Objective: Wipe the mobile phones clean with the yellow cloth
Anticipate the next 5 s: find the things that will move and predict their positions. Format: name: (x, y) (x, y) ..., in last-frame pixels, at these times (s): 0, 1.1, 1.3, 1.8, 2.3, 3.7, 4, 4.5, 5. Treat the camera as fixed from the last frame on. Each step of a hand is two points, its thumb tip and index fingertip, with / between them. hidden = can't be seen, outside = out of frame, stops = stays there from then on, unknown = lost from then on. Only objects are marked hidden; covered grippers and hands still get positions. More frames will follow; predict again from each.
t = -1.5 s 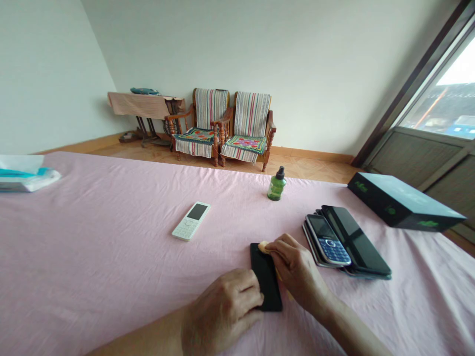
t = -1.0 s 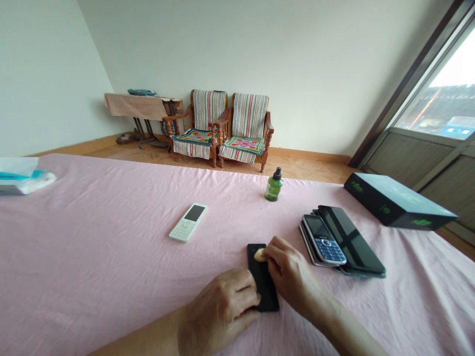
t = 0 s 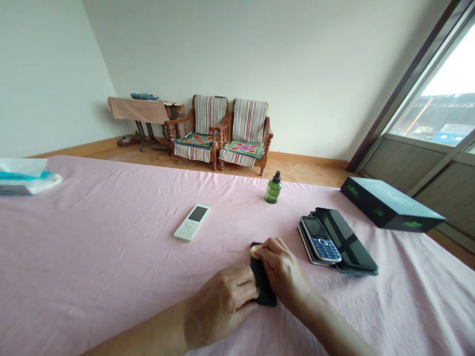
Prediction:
yellow cloth: (255, 251) (257, 284) (261, 295) (264, 245) (269, 292) (256, 242) (255, 260) (274, 295) (266, 296)
left hand: (257, 304)/(261, 308) (251, 303)/(261, 252) (251, 303)/(261, 254) (258, 318)/(262, 274) (257, 312)/(263, 261) (257, 314)/(262, 265) (258, 313)/(259, 246) (255, 321)/(262, 259) (254, 324)/(263, 260)
right hand: (263, 257)/(250, 259) (261, 303)/(247, 308) (269, 320)/(253, 322) (272, 248)/(259, 246) (279, 306)/(260, 299) (264, 247)/(250, 244) (265, 271)/(246, 267) (281, 319)/(261, 315) (269, 329)/(249, 322)

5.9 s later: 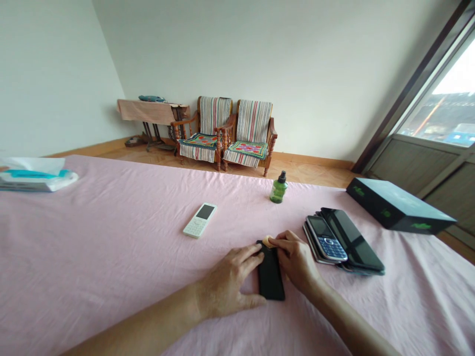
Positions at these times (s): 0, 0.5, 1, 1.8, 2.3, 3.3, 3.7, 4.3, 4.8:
yellow cloth: (268, 241) (272, 266) (254, 241) (256, 259) (261, 275) (267, 291) (292, 281) (302, 281) (279, 278)
black keypad phone: (270, 270) (270, 271) (270, 275) (268, 274) (270, 272) (280, 279) (280, 279) (282, 280) (259, 286)
left hand: (269, 308)/(268, 256) (266, 310)/(269, 257) (270, 311)/(276, 258) (263, 311)/(261, 229) (266, 310)/(263, 258) (266, 303)/(259, 268) (266, 301)/(272, 278) (281, 324)/(277, 271) (268, 292)/(270, 258)
right hand: (280, 246)/(265, 243) (286, 276)/(267, 270) (265, 245)/(254, 253) (264, 260)/(253, 269) (279, 281)/(258, 284) (281, 299)/(262, 306) (297, 282)/(288, 286) (288, 266)/(284, 268) (270, 260)/(265, 263)

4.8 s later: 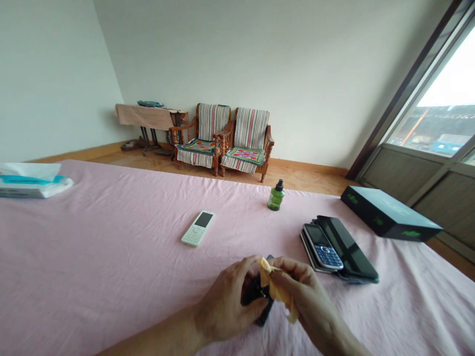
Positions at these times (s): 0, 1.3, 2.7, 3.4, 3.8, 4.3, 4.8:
yellow cloth: (278, 288) (307, 298) (332, 294) (323, 300) (322, 300) (322, 301) (318, 300)
black keypad phone: (259, 296) hidden (326, 244) stops
white keypad phone: (198, 227) (198, 227) (198, 227) (198, 227) (209, 233) (253, 277) (255, 278)
right hand: (269, 270)/(264, 273) (314, 297)/(302, 298) (347, 303)/(326, 296) (335, 309)/(319, 300) unknown

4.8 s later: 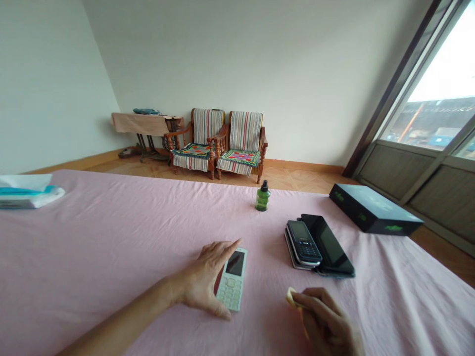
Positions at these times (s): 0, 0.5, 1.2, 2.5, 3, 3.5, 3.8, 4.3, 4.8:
yellow cloth: (292, 298) (253, 265) (241, 278) (243, 280) (232, 263) (231, 278) (245, 264) (231, 253) (238, 253)
left hand: (230, 325)/(242, 242) (233, 333)/(237, 252) (234, 334)/(240, 254) (232, 327)/(241, 256) (233, 325)/(232, 236) (233, 325)/(235, 247) (236, 331)/(236, 277) (241, 329)/(233, 296) (241, 328)/(235, 296)
right hand: (299, 307)/(289, 298) (262, 268)/(251, 265) (248, 286)/(235, 286) (252, 286)/(243, 294) (242, 273)/(227, 277) (243, 288)/(226, 293) (253, 270)/(240, 270) (240, 259)/(229, 264) (246, 258)/(236, 263)

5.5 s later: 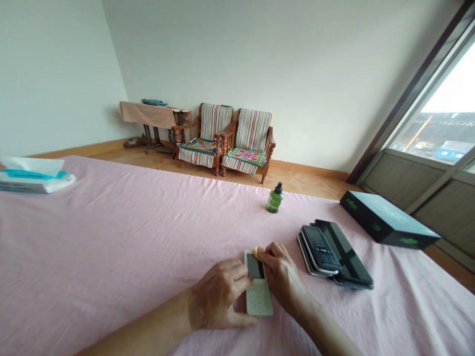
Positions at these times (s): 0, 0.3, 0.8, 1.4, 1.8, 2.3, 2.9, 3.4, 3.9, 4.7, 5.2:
yellow cloth: (258, 252) (262, 281) (256, 251) (253, 258) (249, 258) (246, 250) (249, 276) (260, 290) (255, 280) (273, 271) (268, 286)
left hand: (258, 332)/(253, 295) (258, 332)/(256, 291) (255, 323)/(254, 289) (257, 316)/(251, 288) (256, 313)/(251, 288) (256, 312)/(255, 279) (255, 320)/(260, 255) (254, 317)/(256, 252) stops
right hand: (264, 259)/(254, 264) (269, 285)/(255, 289) (263, 257)/(254, 260) (259, 264)/(250, 269) (259, 263)/(247, 270) (254, 258)/(245, 263) (253, 287)/(246, 289) (270, 296)/(256, 301) (268, 290)/(250, 286) (278, 278)/(269, 282) (273, 294)/(259, 290)

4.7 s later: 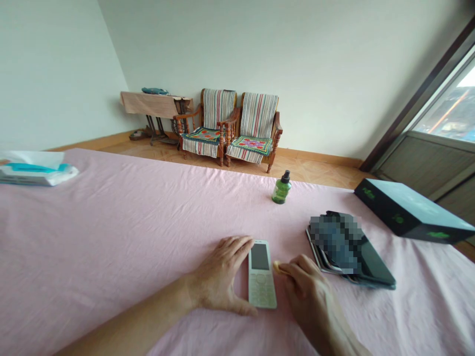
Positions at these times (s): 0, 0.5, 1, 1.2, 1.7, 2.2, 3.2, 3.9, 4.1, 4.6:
yellow cloth: (278, 267) (273, 283) (278, 279) (281, 277) (285, 277) (278, 293) (268, 297) (258, 284) (259, 287) (274, 307)
left hand: (258, 318)/(259, 244) (258, 317)/(258, 244) (259, 318)/(259, 245) (258, 318)/(259, 245) (261, 316)/(262, 244) (252, 271)/(254, 277) (262, 271)/(262, 277) (259, 256)/(253, 271) (263, 266)/(262, 272) (271, 285)/(273, 291)
right hand: (283, 275)/(273, 279) (278, 292)/(262, 288) (282, 289)/(268, 280) (279, 281)/(275, 280) (285, 274)/(276, 256) (276, 278)/(267, 282) (269, 289)/(260, 283) (269, 295)/(268, 280) (272, 289)/(263, 280) (281, 296)/(274, 292)

